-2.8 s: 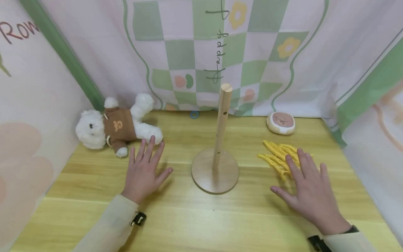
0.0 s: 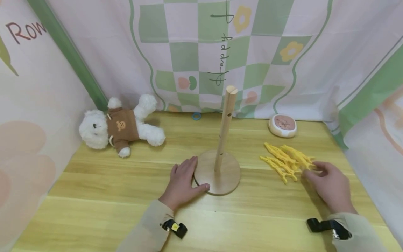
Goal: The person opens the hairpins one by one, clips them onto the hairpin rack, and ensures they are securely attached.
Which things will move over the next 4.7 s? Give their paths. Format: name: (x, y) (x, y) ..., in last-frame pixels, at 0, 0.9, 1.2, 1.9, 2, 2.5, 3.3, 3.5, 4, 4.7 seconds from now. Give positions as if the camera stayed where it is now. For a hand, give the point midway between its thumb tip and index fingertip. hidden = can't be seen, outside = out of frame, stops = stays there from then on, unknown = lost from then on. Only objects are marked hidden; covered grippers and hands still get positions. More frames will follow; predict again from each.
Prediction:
yellow hairpin: (298, 156) (271, 163) (262, 166) (243, 171) (241, 171) (238, 171) (234, 171) (233, 171) (228, 170) (225, 170)
left hand: (211, 170) (212, 173) (212, 173) (212, 173) (213, 173) (214, 174) (213, 174) (213, 175) (216, 178) (215, 177)
right hand: (315, 167) (289, 174) (280, 176) (263, 180) (261, 180) (257, 180) (252, 178) (250, 177) (247, 177) (242, 178)

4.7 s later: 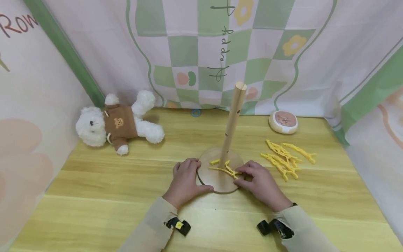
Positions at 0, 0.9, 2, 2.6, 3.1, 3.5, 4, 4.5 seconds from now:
right hand: (243, 176) (244, 169) (242, 161) (244, 171) (266, 156) (295, 148) (320, 151) (321, 155)

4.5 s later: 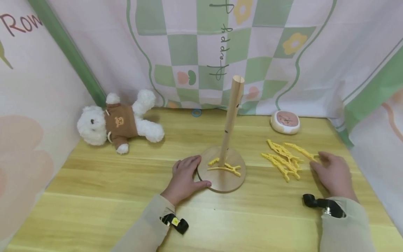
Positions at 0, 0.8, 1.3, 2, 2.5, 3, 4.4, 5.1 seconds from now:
yellow hairpin: (302, 150) (291, 147) (271, 150) (253, 154) (244, 159) (239, 163) (227, 163) (227, 164)
right hand: (324, 155) (313, 151) (293, 157) (274, 163) (266, 166) (258, 170) (246, 167) (249, 162)

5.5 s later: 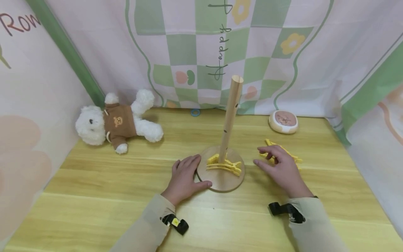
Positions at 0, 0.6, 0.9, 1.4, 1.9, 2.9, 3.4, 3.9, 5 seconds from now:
yellow hairpin: (283, 150) (283, 150) (283, 150) (287, 152) (293, 142) (255, 153) (245, 157) (239, 161) (228, 160)
right hand: (265, 155) (296, 152) (301, 155) (306, 159) (312, 150) (277, 160) (266, 164) (257, 167) (245, 167)

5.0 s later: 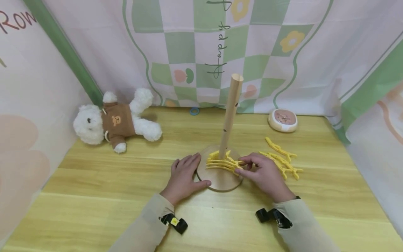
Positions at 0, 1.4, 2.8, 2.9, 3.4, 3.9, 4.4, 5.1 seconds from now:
yellow hairpin: (285, 162) hidden (287, 160) (287, 158) (272, 157) (255, 159) (241, 159) (232, 157)
right hand: (245, 166) (265, 156) (306, 168) (306, 166) (293, 164) (276, 168) (263, 167) (254, 165)

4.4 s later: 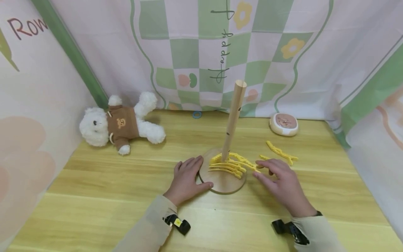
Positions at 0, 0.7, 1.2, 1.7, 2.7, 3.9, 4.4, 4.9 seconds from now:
yellow hairpin: (243, 162) (234, 160) (229, 159) stops
right hand: (264, 169) (256, 167) (249, 165) (249, 163) (253, 169) (252, 169) (250, 169) (265, 169)

